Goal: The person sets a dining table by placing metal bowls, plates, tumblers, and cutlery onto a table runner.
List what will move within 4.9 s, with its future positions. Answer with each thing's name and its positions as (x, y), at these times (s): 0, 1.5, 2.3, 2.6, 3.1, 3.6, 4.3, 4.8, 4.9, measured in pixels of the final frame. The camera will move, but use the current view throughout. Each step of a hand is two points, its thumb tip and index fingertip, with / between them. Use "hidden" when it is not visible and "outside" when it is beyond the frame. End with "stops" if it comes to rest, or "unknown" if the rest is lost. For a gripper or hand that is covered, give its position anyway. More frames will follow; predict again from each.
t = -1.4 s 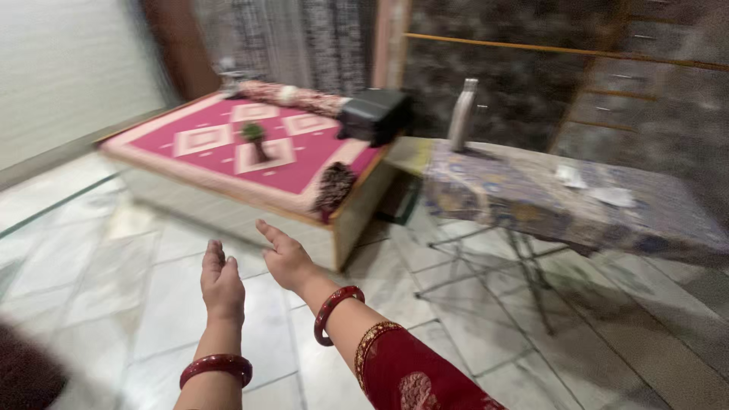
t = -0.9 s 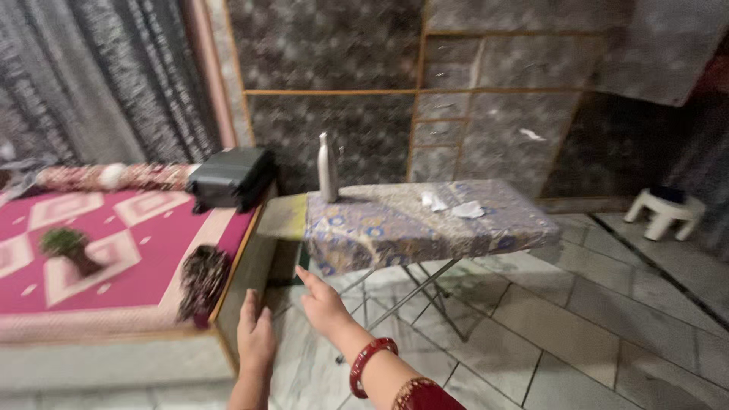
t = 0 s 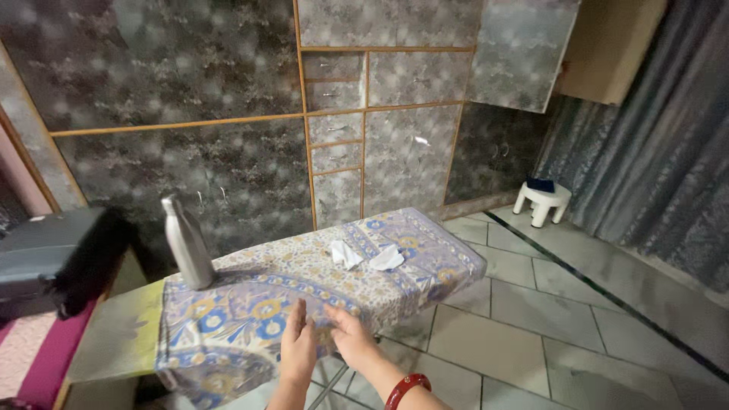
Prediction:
white paper napkin: (345, 254) (338, 263) (312, 233) (310, 230) (290, 226) (225, 255) outside hidden hidden
white paper napkin: (386, 259) (364, 263) (320, 236) (314, 228) (294, 223) (229, 250) outside hidden hidden
left hand: (310, 321)/(301, 302) (340, 263)/(322, 267) (317, 239)/(316, 243) (297, 228)/(306, 228) (286, 231)/(288, 228) (226, 267)/(225, 266) outside unknown
right hand: (334, 330)/(326, 305) (368, 260)/(368, 257) (327, 238)/(322, 237) (316, 227)/(318, 224) (296, 221)/(292, 222) (233, 249)/(231, 251) outside unknown

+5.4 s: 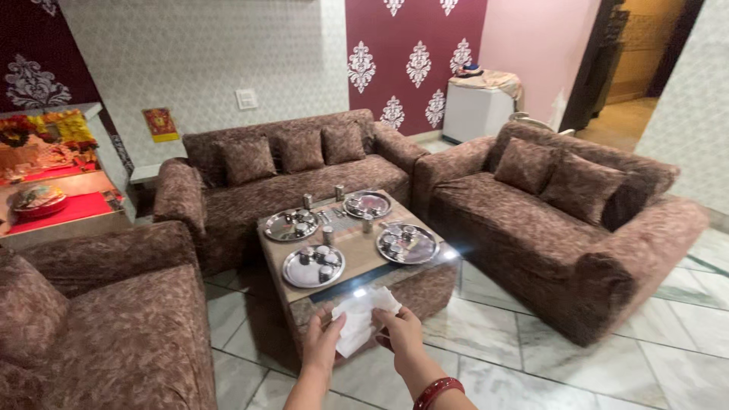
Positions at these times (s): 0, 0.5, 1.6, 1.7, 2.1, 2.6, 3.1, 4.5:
white paper napkin: (359, 319) (346, 263) (309, 224) (306, 230) (304, 250) (303, 250) (301, 251) hidden
white paper napkin: (369, 312) (354, 258) (314, 220) (311, 226) (309, 247) (309, 246) (307, 244) hidden
left hand: (341, 319)/(333, 308) (333, 266)/(335, 269) (300, 233)/(299, 233) (296, 240)/(290, 238) (294, 256)/(295, 252) (296, 252)/(297, 250) (295, 252)/(293, 253) (341, 183)/(340, 174)
right hand: (379, 313)/(381, 311) (360, 256)/(362, 256) (319, 210)/(319, 212) (316, 217)/(316, 219) (314, 246)/(317, 247) (313, 246)/(318, 244) (310, 246)/(310, 240) (359, 189)/(367, 174)

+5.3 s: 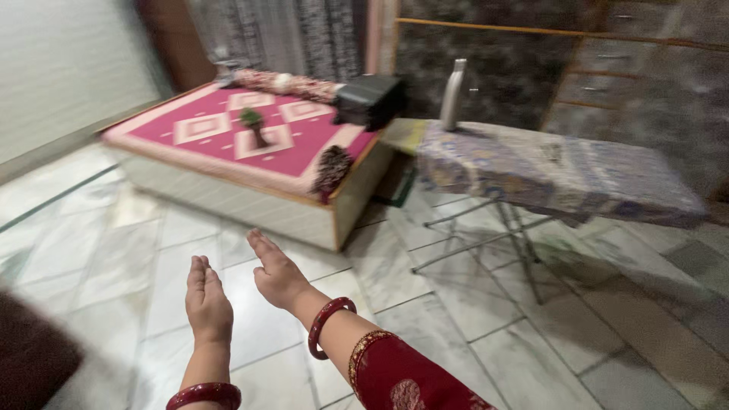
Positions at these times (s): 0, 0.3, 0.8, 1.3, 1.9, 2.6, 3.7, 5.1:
steel spoon: hidden (547, 154) (547, 154) (547, 154) (547, 154) (547, 154) (509, 156) (352, 175)
steel fork: hidden (557, 154) (557, 154) (557, 154) (557, 154) (557, 154) (548, 161) (357, 169)
left hand: (209, 275)/(197, 259) (345, 220)/(338, 208) (446, 173)/(444, 162) (516, 153)/(516, 146) (548, 139)/(547, 133) (528, 153)/(530, 145) (511, 148)/(510, 148) (351, 171)/(345, 170)
right hand: (262, 271)/(251, 235) (382, 226)/(380, 200) (467, 186)/(474, 163) (532, 168)/(541, 150) (560, 151)/(565, 144) (552, 167)/(549, 169) (542, 162)/(549, 163) (345, 161)/(338, 166)

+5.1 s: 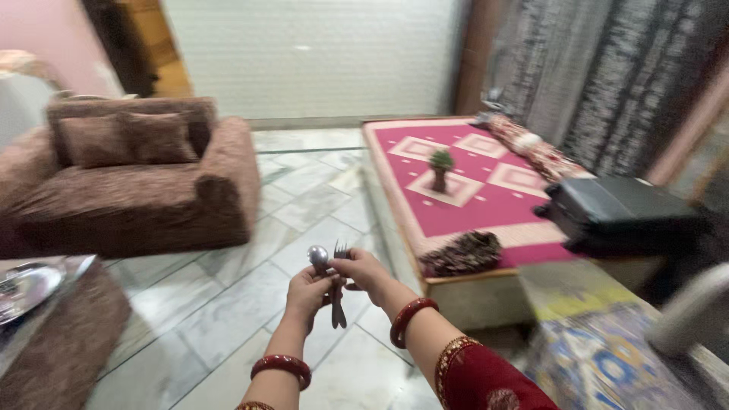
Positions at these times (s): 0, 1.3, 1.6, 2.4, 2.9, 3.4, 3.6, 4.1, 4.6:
steel spoon: (327, 280) outside outside outside outside outside outside outside outside
steel fork: (341, 280) outside outside outside outside outside outside outside outside
left hand: (336, 276)/(337, 269) outside outside outside outside outside outside outside outside
right hand: (331, 261)/(334, 260) outside outside outside outside outside outside outside outside

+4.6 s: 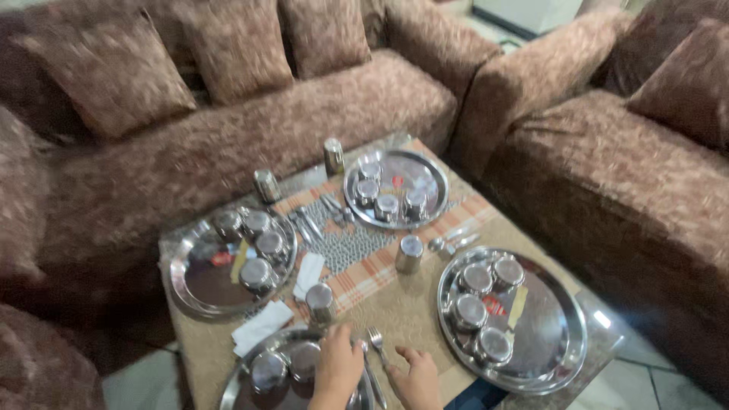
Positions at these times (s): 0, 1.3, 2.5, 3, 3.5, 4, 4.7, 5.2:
left hand: (360, 344)/(350, 329) outside unknown
right hand: (388, 369)/(399, 349) outside unknown

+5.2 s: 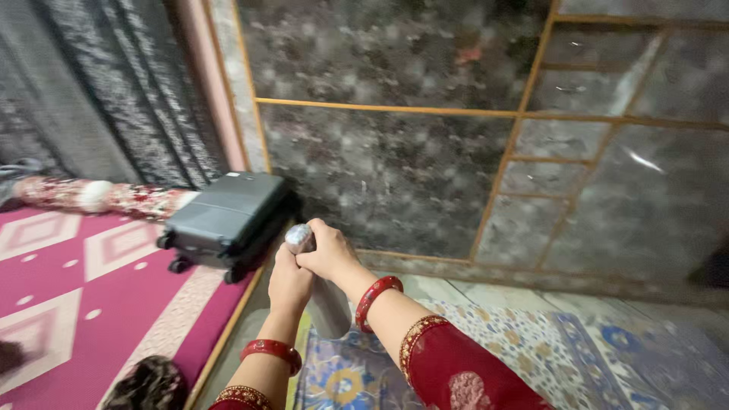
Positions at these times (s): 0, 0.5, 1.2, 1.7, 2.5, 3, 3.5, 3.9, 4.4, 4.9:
steel water bottle: (321, 289) (29, 403) hidden hidden hidden hidden hidden hidden hidden hidden
left hand: (307, 256)/(298, 244) outside unknown
right hand: (299, 257)/(307, 229) outside unknown

